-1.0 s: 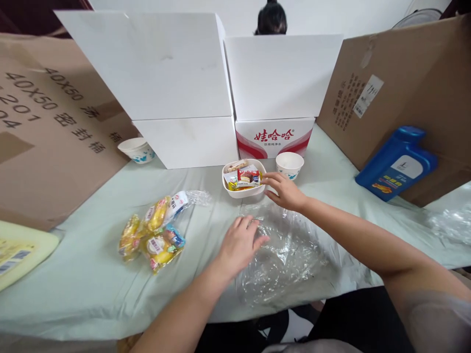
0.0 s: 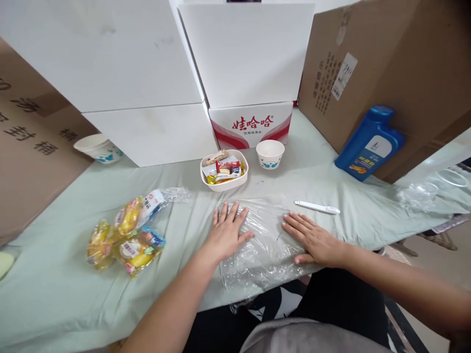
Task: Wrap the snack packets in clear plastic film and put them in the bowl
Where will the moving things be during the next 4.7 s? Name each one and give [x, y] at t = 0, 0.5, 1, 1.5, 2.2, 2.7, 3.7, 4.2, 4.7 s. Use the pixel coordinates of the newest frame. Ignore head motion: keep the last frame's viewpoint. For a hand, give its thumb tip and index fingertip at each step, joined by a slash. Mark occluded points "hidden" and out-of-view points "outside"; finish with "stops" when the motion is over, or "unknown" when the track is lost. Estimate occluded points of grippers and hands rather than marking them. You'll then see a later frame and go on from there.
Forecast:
clear plastic film sheet: [261, 243] [265, 238] [262, 228] [267, 224] [271, 226] [269, 226] [272, 225] [272, 229] [262, 231]
left hand: [251, 232]/[247, 209] [264, 277]/[260, 263] [243, 265]/[246, 267] [234, 214]/[235, 214] [238, 221]/[243, 220] [239, 221]/[242, 221] [238, 220]/[242, 219] [237, 221]/[240, 223] [235, 221]/[232, 220]
right hand: [294, 266]/[282, 225] [305, 267]/[301, 263] [299, 251]/[295, 242] [290, 215]/[290, 217] [274, 199]/[284, 190] [277, 203]/[283, 199] [278, 192]/[282, 192] [287, 222]/[286, 217] [296, 225]/[296, 227]

